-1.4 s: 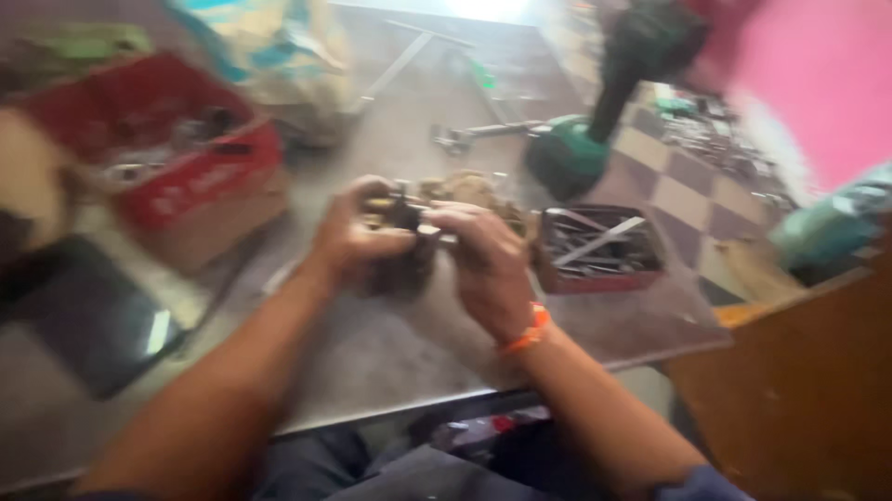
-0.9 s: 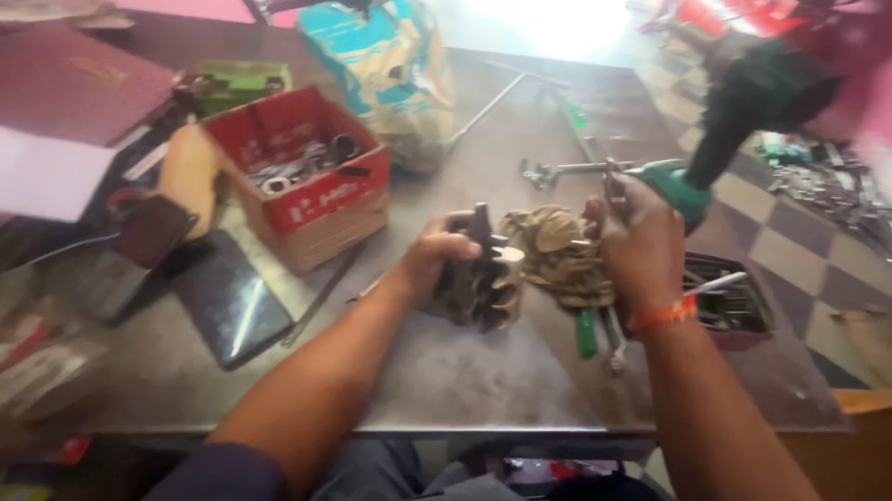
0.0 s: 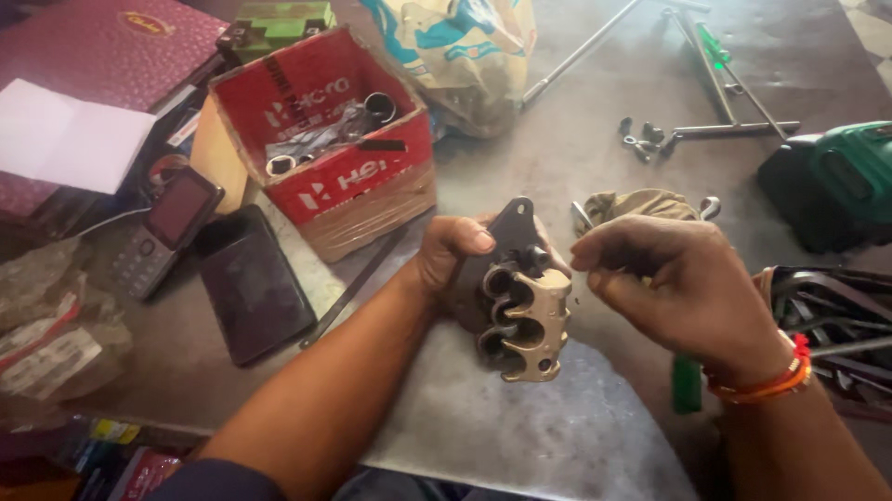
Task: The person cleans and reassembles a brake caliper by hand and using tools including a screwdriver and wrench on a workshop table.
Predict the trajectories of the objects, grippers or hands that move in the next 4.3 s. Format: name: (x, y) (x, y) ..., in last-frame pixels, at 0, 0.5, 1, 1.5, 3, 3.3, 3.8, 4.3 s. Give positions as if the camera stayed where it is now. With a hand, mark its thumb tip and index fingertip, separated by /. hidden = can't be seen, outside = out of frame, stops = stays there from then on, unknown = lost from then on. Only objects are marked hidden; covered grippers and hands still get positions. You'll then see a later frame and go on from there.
brass-colored brake caliper with black bracket: (519, 299) (520, 307) (516, 305) (516, 307) (540, 281) (555, 232) (548, 242) (564, 236)
left hand: (481, 241)/(545, 249) (487, 247)/(547, 249) (486, 234)/(549, 247) (489, 233)/(554, 251) (520, 198)/(556, 221) (565, 278)/(550, 184) (564, 285)/(557, 176) (580, 314)/(549, 164)
right hand: (599, 281)/(580, 256) (565, 302)/(557, 264) (561, 302)/(554, 264) (564, 301)/(553, 264) (539, 319)/(553, 211) (578, 279)/(585, 184) (565, 270)/(576, 192) (580, 281)/(581, 188)

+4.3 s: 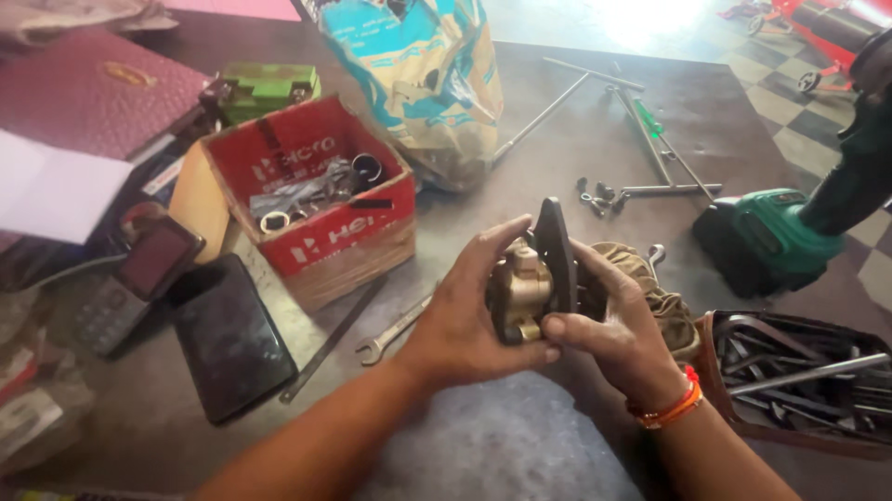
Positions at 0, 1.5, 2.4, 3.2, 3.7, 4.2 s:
brass-colored brake caliper with black bracket: (535, 283) (544, 290) (540, 299) (550, 292) (557, 296) (534, 284)
left hand: (553, 353)/(520, 219) (510, 262)/(526, 243) (467, 254)/(543, 237) (497, 254)/(527, 247) (519, 272)/(541, 244) (483, 244)/(531, 248)
right hand: (551, 323)/(546, 239) (539, 309)/(566, 236) (607, 317)/(559, 240) (616, 248)/(537, 255) (624, 252)/(540, 258) (620, 234)/(530, 247)

